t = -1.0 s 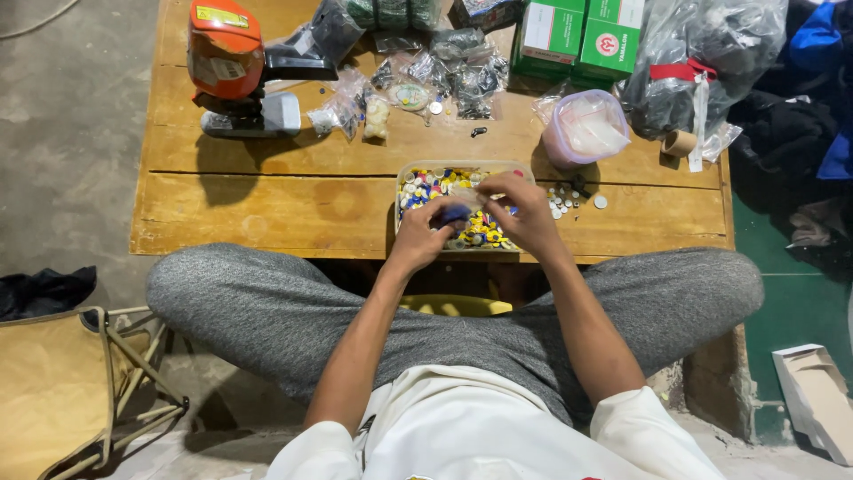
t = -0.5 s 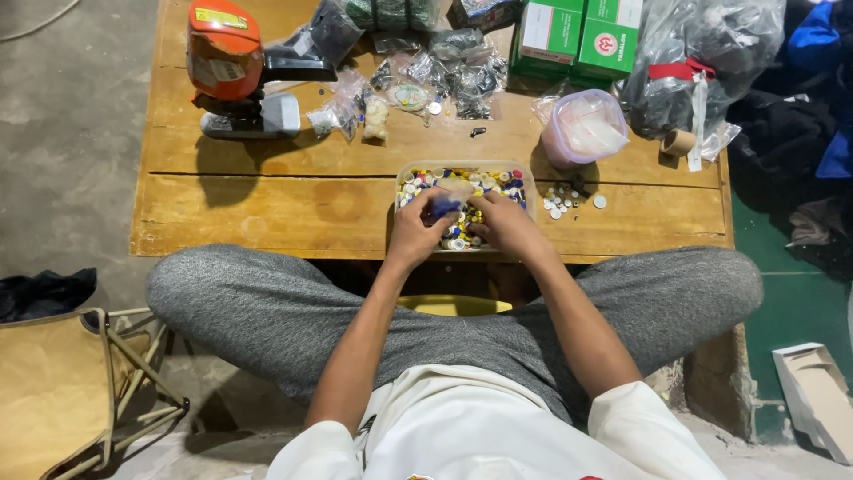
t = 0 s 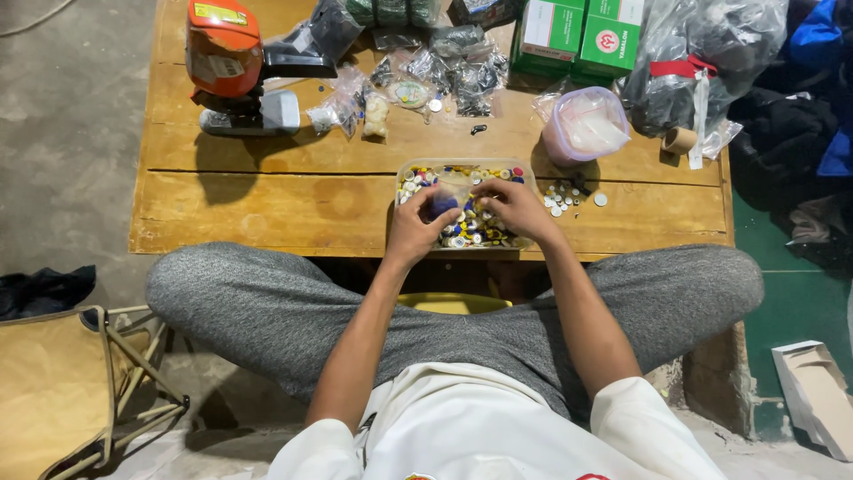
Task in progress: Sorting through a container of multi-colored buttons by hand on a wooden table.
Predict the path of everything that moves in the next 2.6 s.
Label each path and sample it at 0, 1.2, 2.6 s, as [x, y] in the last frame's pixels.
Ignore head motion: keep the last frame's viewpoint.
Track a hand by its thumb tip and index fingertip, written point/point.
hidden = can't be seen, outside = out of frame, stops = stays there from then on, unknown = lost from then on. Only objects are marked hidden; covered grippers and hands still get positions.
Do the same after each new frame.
left hand: [459, 213]/[447, 193] [452, 202]/[441, 189] [470, 213]/[466, 194]

